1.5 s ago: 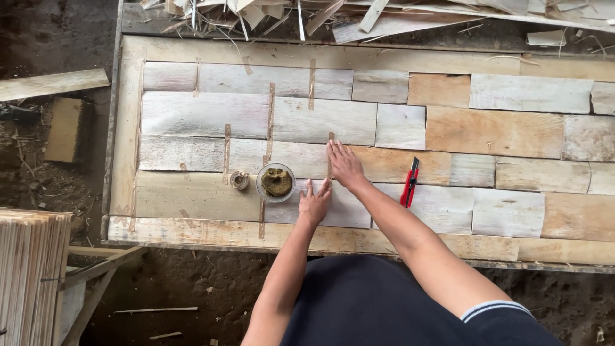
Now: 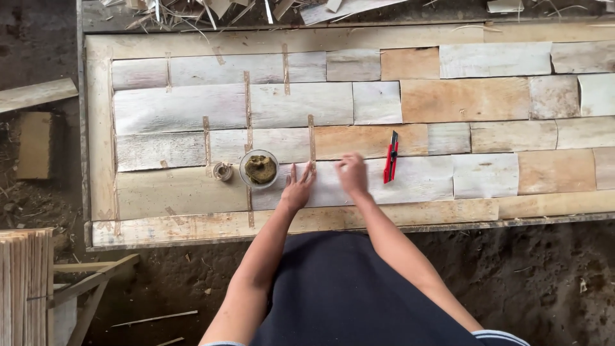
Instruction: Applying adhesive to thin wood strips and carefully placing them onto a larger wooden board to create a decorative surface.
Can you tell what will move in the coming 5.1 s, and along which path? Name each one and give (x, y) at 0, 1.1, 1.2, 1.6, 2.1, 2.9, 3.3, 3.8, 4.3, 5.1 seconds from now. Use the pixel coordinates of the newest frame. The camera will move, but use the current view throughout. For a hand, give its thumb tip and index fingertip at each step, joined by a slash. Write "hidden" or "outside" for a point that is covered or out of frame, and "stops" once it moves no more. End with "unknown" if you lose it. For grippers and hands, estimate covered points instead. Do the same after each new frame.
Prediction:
red utility knife: (391, 159) (457, 168) (458, 168) (456, 167) (455, 167) (455, 168) (455, 168) (469, 173) (465, 183) (465, 183)
left hand: (303, 190)/(315, 172) (356, 201)/(357, 166) (357, 203)/(359, 164) (361, 203)/(363, 164) (363, 204)/(363, 163) (363, 201)/(364, 164) (362, 202)/(364, 164) (364, 202)/(367, 166) (366, 199)/(369, 174) (293, 195)/(289, 195)
right hand: (339, 163)/(339, 164) (442, 175)/(459, 171) (442, 175)/(461, 171) (439, 175)/(458, 167) (438, 175)/(457, 168) (438, 175)/(458, 168) (437, 175)/(457, 168) (455, 182)/(469, 180) (434, 177)/(445, 162) (358, 161)/(355, 168)

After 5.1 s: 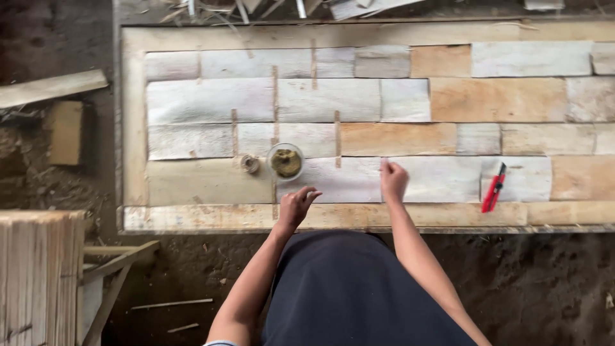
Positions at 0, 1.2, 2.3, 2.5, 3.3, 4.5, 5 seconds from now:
clear bowl with brown sponge: (285, 161) (319, 198) (343, 186) stops
roll of brown paper tape: (250, 164) (249, 164) (306, 193) (324, 192) (354, 194) (343, 177) (330, 165)
left hand: (318, 193)/(314, 192) (249, 178)/(249, 153) (317, 204)/(308, 177) (332, 206)/(321, 179) (335, 194)/(349, 193) (343, 180)/(343, 172) (341, 188)/(327, 150)
right hand: (384, 161)/(381, 169) (334, 207)/(338, 203) (366, 175)/(365, 170) (341, 196)/(342, 180) (356, 209)/(352, 181) (344, 201)/(342, 164) (328, 181)/(330, 157)

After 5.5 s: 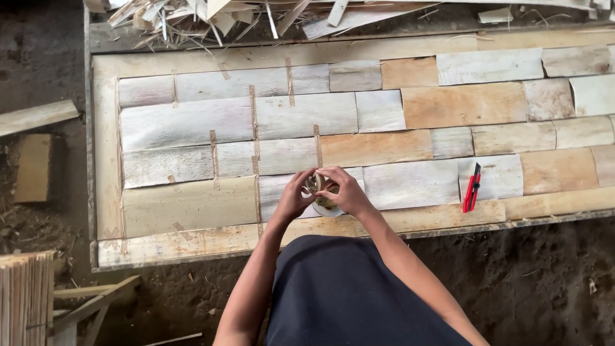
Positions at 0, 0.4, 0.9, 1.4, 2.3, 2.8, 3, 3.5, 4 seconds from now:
roll of brown paper tape: (314, 182) (320, 183) (321, 181) (314, 188) (316, 187) (318, 187) (321, 188) (316, 202) (317, 200)
left hand: (317, 196)/(317, 166) (321, 198)/(322, 169) (322, 200)/(322, 170) (323, 189)/(319, 185) (324, 184)/(328, 176) (325, 193)/(327, 179) (329, 188)/(330, 176) (324, 197)/(332, 190) (324, 196)/(331, 189)
right hand: (315, 194)/(315, 172) (323, 195)/(323, 179) (327, 189)/(329, 171) (330, 175)/(334, 159) (319, 186)/(320, 175) (325, 172)/(326, 170) (331, 163)/(331, 160) (353, 150)/(348, 146) (356, 150)/(354, 144)

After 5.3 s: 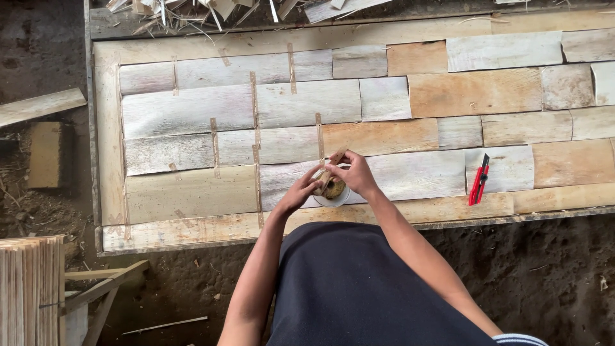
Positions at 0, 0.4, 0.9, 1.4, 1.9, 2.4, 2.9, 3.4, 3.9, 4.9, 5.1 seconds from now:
strip of brown paper tape: (335, 160) (330, 155) (329, 148) (329, 156) (331, 158) (330, 158) (333, 159) (334, 159) (334, 159) (337, 158) (339, 155)
left hand: (322, 184)/(325, 167) (322, 178)/(323, 165) (322, 179)/(322, 168) (325, 178)/(324, 168) (322, 178)/(322, 167) (321, 175)/(320, 170) (322, 174)/(320, 170) (321, 177)/(319, 173) (322, 178)/(318, 168) (321, 176)/(322, 183) (319, 175)/(324, 181)
right hand: (328, 166)/(330, 157) (322, 175)/(324, 165) (320, 176)/(321, 169) (321, 174)/(322, 169) (323, 171)/(323, 166) (322, 176)/(321, 171) (323, 177)/(323, 170) (325, 174)/(324, 166) (325, 175)/(323, 166) (319, 175)/(321, 167) (318, 176)/(321, 169)

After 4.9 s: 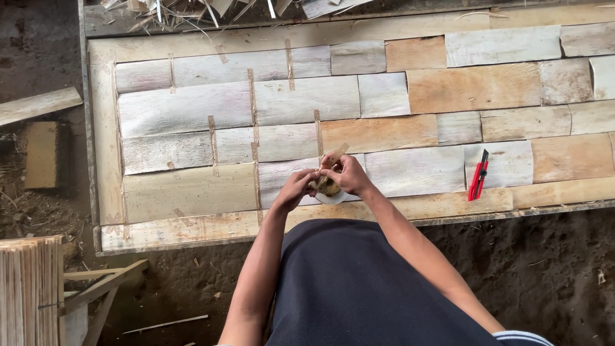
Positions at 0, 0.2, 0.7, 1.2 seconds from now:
roll of brown paper tape: (314, 181) (315, 181) (285, 171) (282, 180)
strip of brown paper tape: (336, 155) (338, 152) (359, 148) (307, 164)
left hand: (321, 173)/(321, 180) (318, 172)/(323, 178) (294, 172)/(282, 162) (326, 159)/(331, 166)
right hand: (319, 173)/(320, 164) (317, 173)/(320, 166) (344, 150)/(346, 147) (314, 184)/(314, 177)

